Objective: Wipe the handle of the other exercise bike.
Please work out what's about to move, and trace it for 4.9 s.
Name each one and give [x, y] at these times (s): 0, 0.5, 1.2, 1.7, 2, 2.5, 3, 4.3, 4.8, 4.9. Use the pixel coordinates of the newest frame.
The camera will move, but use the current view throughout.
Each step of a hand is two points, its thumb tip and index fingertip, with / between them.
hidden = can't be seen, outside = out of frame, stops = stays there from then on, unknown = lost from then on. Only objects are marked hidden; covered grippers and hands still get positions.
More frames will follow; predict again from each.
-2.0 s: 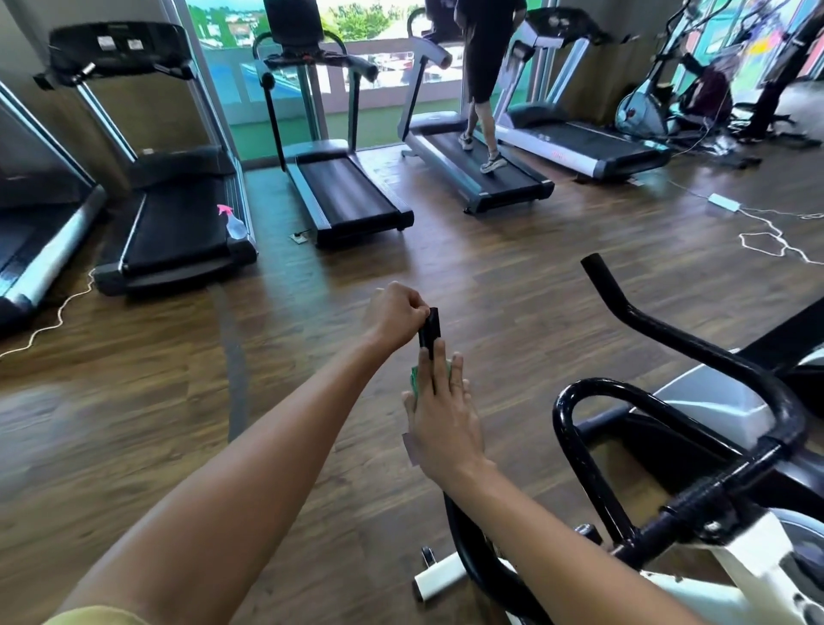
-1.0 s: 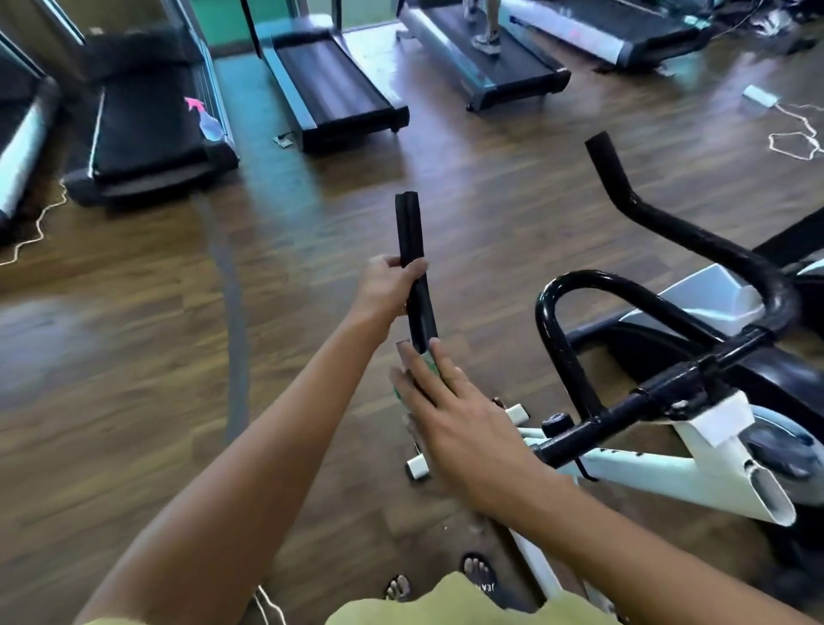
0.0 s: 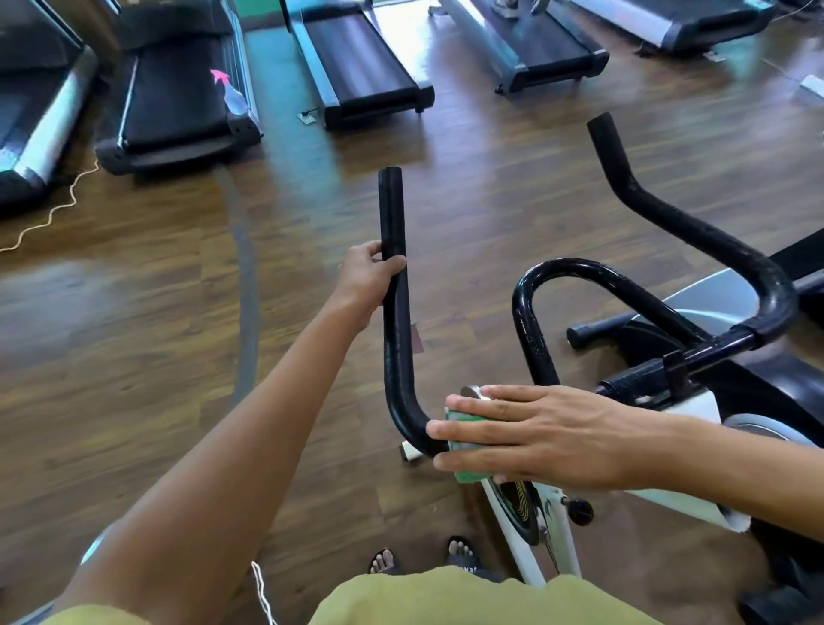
folded green striped cloth: [469, 447] [476, 444] [439, 443] [429, 219] [407, 202] [410, 228] [408, 261] [472, 427] stops
left hand: [402, 259]/[403, 249] [402, 260]/[403, 252] [401, 258]/[394, 252] [394, 186]/[393, 183] stops
right hand: [502, 455]/[445, 444] [499, 460]/[449, 434] [476, 459]/[408, 427] [422, 192]/[427, 164] [395, 181]/[395, 171] [400, 199]/[394, 193] [396, 231]/[402, 229] [435, 456]/[458, 416] [436, 456]/[461, 416] [434, 473]/[454, 413]

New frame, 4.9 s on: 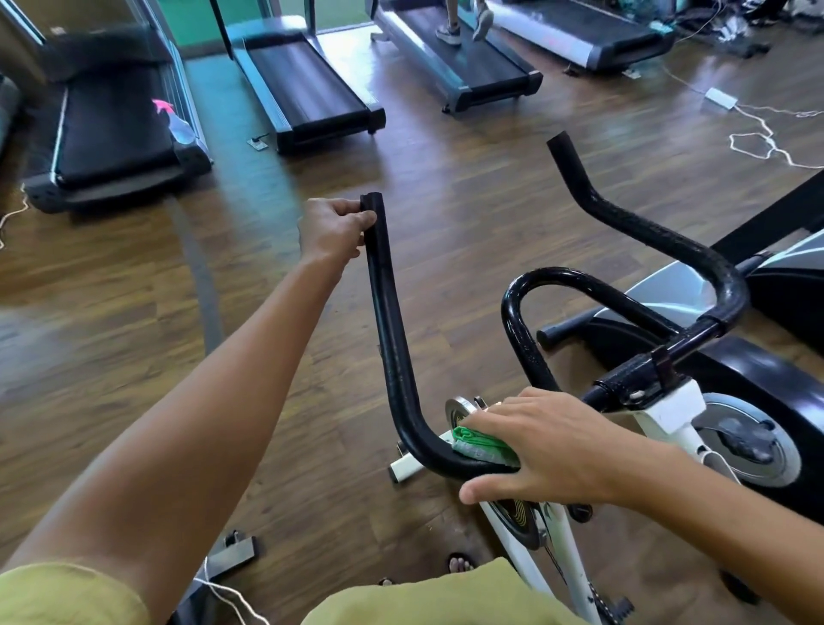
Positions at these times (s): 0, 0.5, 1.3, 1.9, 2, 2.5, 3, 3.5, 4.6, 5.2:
folded green striped cloth: [483, 446] [500, 452] [588, 393] [592, 397] [598, 405] [559, 378] [557, 377] [534, 390] [499, 304] [551, 252]
left hand: [373, 216]/[374, 211] [374, 213]/[375, 207] [509, 270]/[524, 273] [592, 289]/[617, 288] [592, 292]/[623, 286] [596, 281]/[625, 284] [591, 285]/[621, 286] [588, 281]/[625, 283] [553, 247]/[555, 280] [541, 234]/[546, 265]
right hand: [460, 494]/[462, 430] [571, 479]/[487, 422] [619, 400]/[562, 354] [574, 386]/[616, 357] [580, 393]/[628, 365] [538, 370]/[593, 389] [540, 375]/[589, 390] [516, 387]/[581, 377] [491, 309]/[520, 291] [545, 248]/[569, 244]

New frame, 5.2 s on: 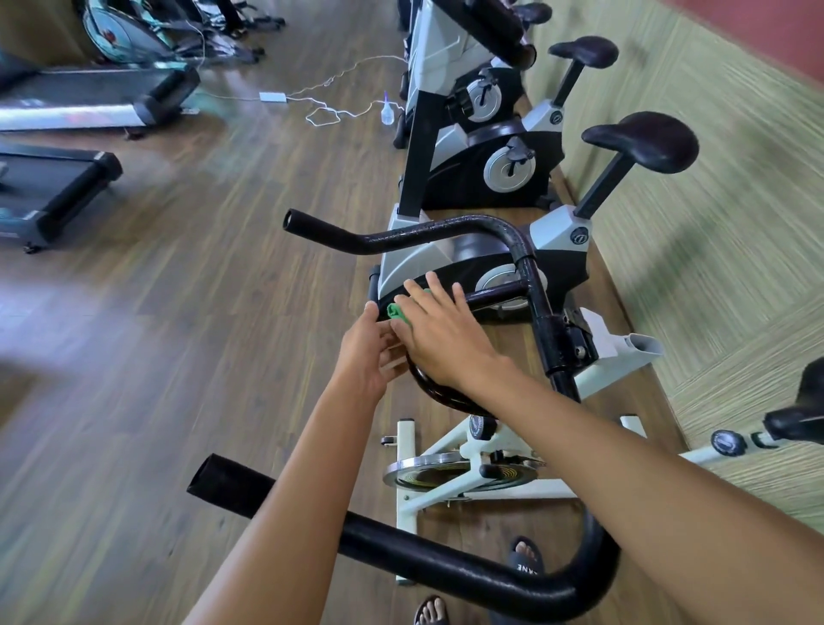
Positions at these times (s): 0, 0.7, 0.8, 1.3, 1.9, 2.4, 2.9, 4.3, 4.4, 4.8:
folded green striped cloth: [399, 313] [418, 293] [426, 289] [421, 296] [479, 273] [474, 284] [452, 278] [450, 286] [430, 292] [416, 386]
left hand: [376, 307]/[406, 325] [405, 342]/[424, 326] [406, 342]/[427, 327] [405, 338]/[427, 323] [397, 334]/[409, 316] [419, 270]/[419, 262] [451, 243]/[477, 254] [477, 275]/[454, 305] [451, 278]/[438, 315] [403, 360]/[409, 378]
right hand: [398, 316]/[399, 293] [422, 294]/[421, 285] [430, 290]/[429, 281] [415, 299]/[422, 287] [480, 270]/[487, 284] [490, 255]/[461, 261] [467, 261]/[480, 260] [549, 270]/[547, 297] [548, 271]/[545, 295] [553, 276]/[536, 295]

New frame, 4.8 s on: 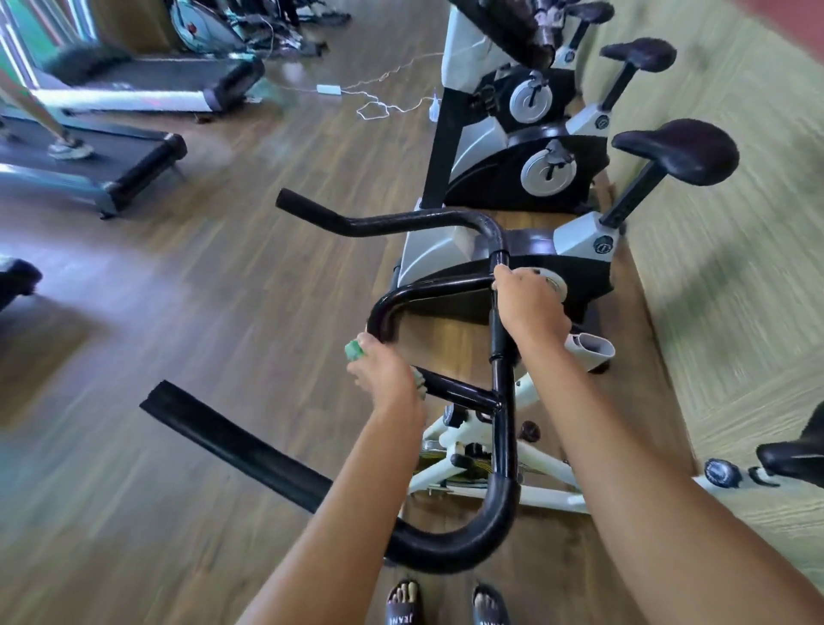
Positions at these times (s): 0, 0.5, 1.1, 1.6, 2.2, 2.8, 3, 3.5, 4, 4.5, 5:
folded green striped cloth: [373, 360] [423, 386] [399, 353] [457, 345] [419, 374] [389, 355] [403, 359] [378, 321] [376, 298] [411, 314] [428, 298]
left hand: [360, 333]/[372, 352] [411, 364]/[412, 390] [399, 315]/[398, 317] [461, 320]/[453, 312] [388, 294]/[386, 297] [376, 286]/[398, 301] [373, 275]/[397, 295] [316, 277]/[368, 299] [343, 281]/[385, 301] [348, 278]/[377, 289] [417, 294]/[440, 294]
right hand: [511, 269]/[500, 288] [507, 270]/[493, 292] [471, 305]/[466, 300] [449, 349]/[441, 324] [395, 383]/[410, 346] [387, 353]/[400, 355] [407, 357]/[420, 365] [340, 299]/[386, 310] [394, 246]/[411, 276] [395, 312]/[413, 301] [418, 316]/[424, 289]

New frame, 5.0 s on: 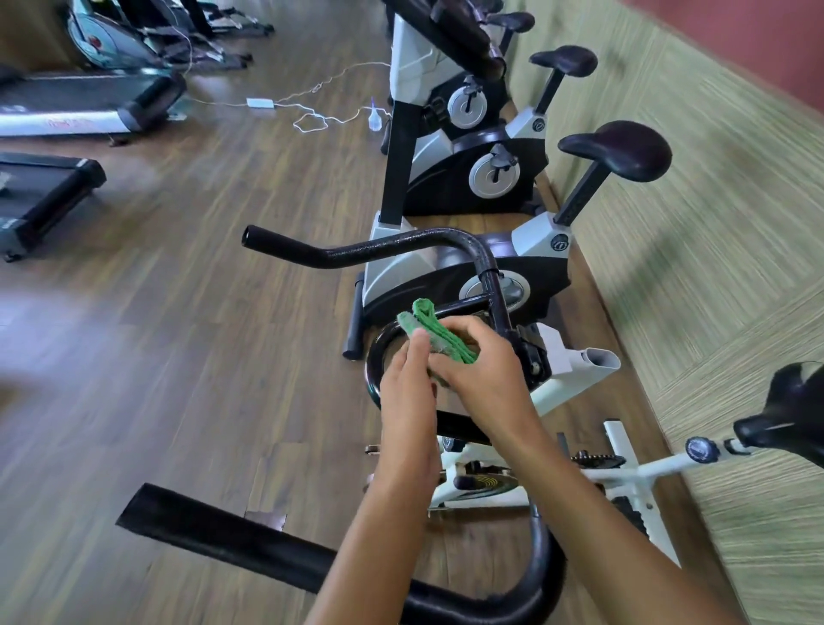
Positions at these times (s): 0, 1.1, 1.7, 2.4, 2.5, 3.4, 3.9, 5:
folded green striped cloth: [436, 335] [467, 314] [420, 332] [481, 354] [489, 355] [504, 342] [504, 324] [503, 320]
left hand: [426, 334]/[449, 330] [473, 320]/[471, 305] [426, 334]/[423, 317] [487, 349]/[484, 345] [494, 349]/[492, 346] [512, 377]/[510, 327] [516, 348]/[500, 308] [511, 329]/[505, 318]
right hand: [428, 356]/[430, 326] [529, 293]/[517, 295] [529, 295]/[515, 301] [536, 294]/[513, 305] [538, 294]/[513, 305] [547, 288]/[517, 299] [544, 290]/[514, 309] [547, 288]/[514, 300]

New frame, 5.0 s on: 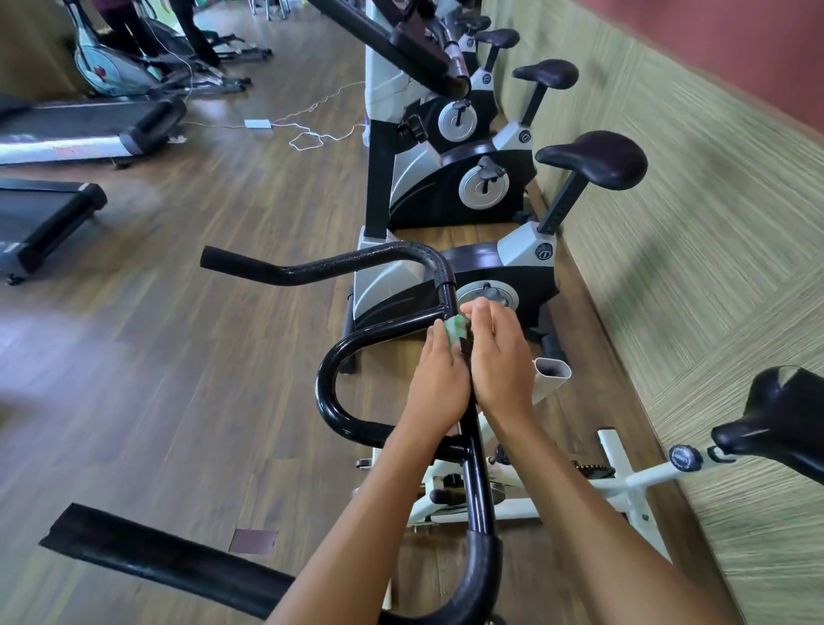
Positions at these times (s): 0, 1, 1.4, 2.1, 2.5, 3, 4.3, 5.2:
folded green striped cloth: [455, 332] [429, 370] [421, 324] [434, 272] [437, 285] [434, 275] [415, 266] [294, 282]
left hand: [460, 342]/[459, 330] [427, 356]/[416, 336] [421, 315]/[428, 277] [444, 260]/[436, 258] [400, 302]/[393, 330] [392, 297]/[391, 324] [403, 296]/[387, 335] [384, 296]/[371, 336]
right hand: [486, 300]/[461, 313] [481, 303]/[464, 307] [416, 304]/[426, 293] [406, 290]/[441, 224] [426, 294]/[451, 258] [428, 281]/[452, 244] [415, 257]/[396, 236] [307, 278]/[277, 261]

